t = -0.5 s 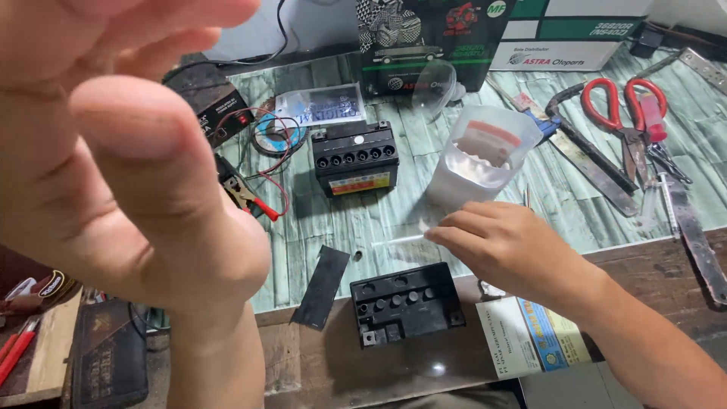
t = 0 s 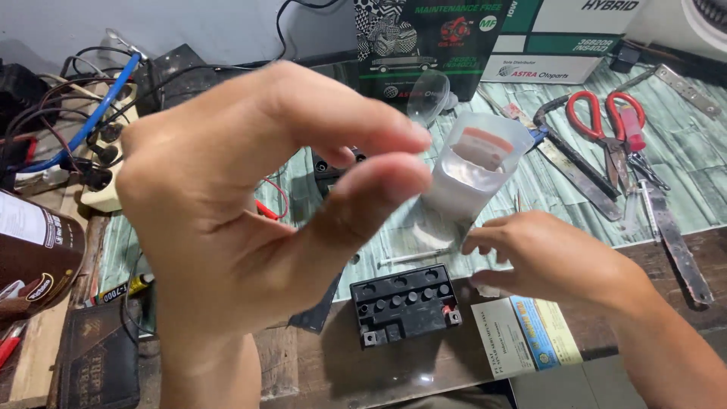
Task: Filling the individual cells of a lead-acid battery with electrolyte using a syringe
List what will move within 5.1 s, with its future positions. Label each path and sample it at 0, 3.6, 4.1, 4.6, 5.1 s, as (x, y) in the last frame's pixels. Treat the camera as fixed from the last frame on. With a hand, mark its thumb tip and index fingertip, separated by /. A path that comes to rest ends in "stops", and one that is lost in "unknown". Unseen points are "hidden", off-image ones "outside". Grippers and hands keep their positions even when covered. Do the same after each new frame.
clear plastic syringe: (411, 257) (411, 257) (411, 257) (398, 253) (560, 81)

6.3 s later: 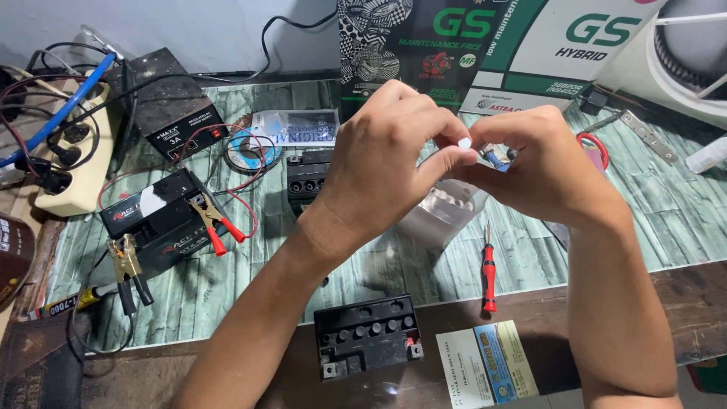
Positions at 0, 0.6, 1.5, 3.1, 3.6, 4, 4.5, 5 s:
clear plastic syringe: (463, 148) (468, 151) (454, 159) (492, 165) (393, 260) (382, 279) (360, 308) (319, 327)
left hand: (476, 153)/(457, 146) (481, 152)/(456, 148) (471, 120)/(462, 124) (298, 126)/(322, 125) (279, 197)/(297, 193) (300, 266)/(309, 262) (286, 275)/(292, 277) (293, 267)/(298, 270)
right hand: (451, 162)/(480, 173) (451, 168)/(484, 174) (440, 181)/(449, 164) (471, 169)/(471, 146) (372, 286)/(375, 258) (381, 297)/(443, 170) (369, 318)/(408, 217) (331, 324)/(329, 263)

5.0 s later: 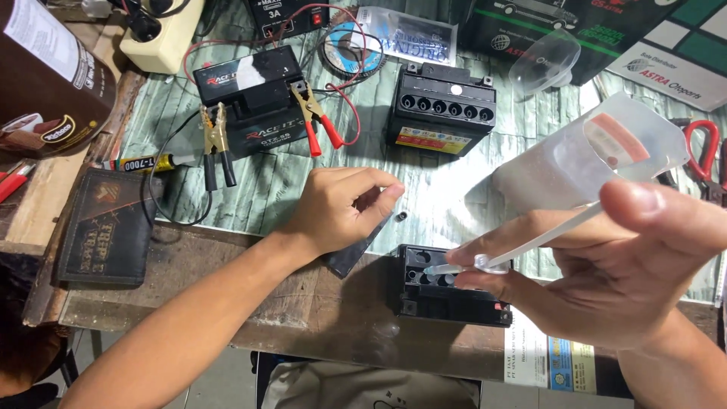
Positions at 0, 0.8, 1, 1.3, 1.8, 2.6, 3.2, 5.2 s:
clear plastic syringe: (477, 265) (474, 268) (480, 263) (469, 261) (465, 259) (459, 258) (459, 259) hidden
right hand: (473, 265)/(626, 185) (504, 279)/(487, 256) (493, 276)/(560, 212) (481, 281)/(559, 225) (472, 289)/(525, 230) (462, 288)/(504, 235) (455, 288)/(494, 256) unknown

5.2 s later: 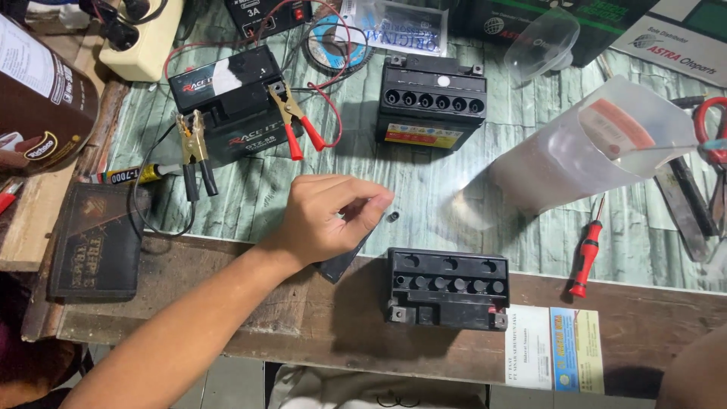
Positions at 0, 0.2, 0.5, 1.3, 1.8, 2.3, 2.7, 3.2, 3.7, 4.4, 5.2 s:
clear plastic syringe: hidden hidden (719, 89) (676, 96) (641, 95) (668, 93) (659, 99) (654, 99) (660, 100) (717, 64) outside
left hand: (386, 193)/(389, 199) (401, 210)/(403, 211) (603, 157)/(581, 162) (689, 105)/(688, 83) (642, 91)/(629, 92) (707, 72)/(674, 77) (726, 58)/(691, 61) outside/(711, 46) outside/(721, 42) outside (415, 266)/(426, 241)

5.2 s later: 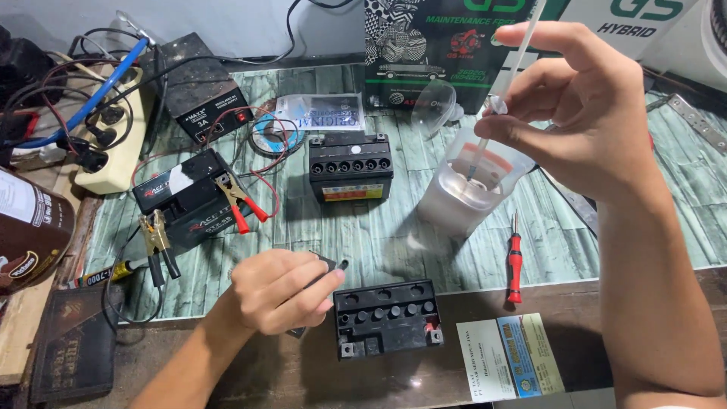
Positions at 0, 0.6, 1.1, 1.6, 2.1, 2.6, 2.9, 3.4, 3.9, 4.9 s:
clear plastic syringe: (495, 109) (559, 129) (446, 257) (341, 294) (339, 296) (346, 297) (352, 295) (343, 297) (345, 297) (349, 299)
left hand: (328, 297)/(339, 276) (309, 260)/(324, 250) (332, 243)/(336, 240) stops
right hand: (472, 133)/(503, 45) (606, 119)/(574, 88) (440, 265)/(450, 246) (358, 301)/(385, 220) (349, 304)/(400, 246) (353, 305)/(397, 251) (358, 306)/(394, 252) (348, 306)/(368, 259) (346, 308)/(366, 264) (346, 315)/(365, 272)

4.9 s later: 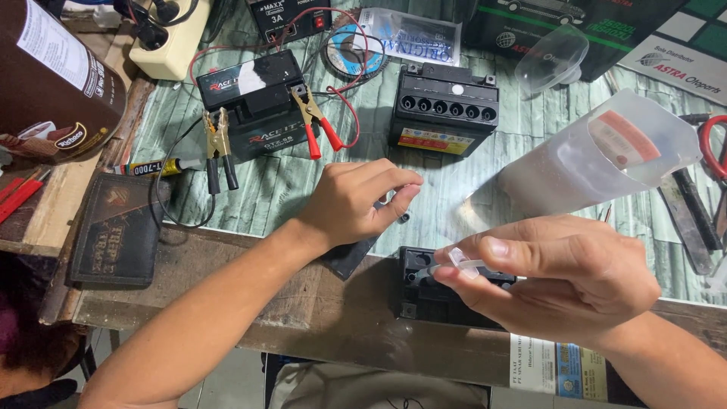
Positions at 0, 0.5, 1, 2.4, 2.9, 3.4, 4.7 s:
clear plastic syringe: (454, 262) (453, 263) (455, 263) hidden outside (726, 95) (654, 103)
left hand: (414, 188)/(417, 185) (415, 186)/(416, 185) (415, 187)/(416, 184) (417, 184)/(418, 183) (478, 185)/(480, 178) outside (687, 84)/(660, 88)
right hand: (439, 278)/(494, 239) (435, 280)/(480, 240) (437, 278)/(478, 247) unknown

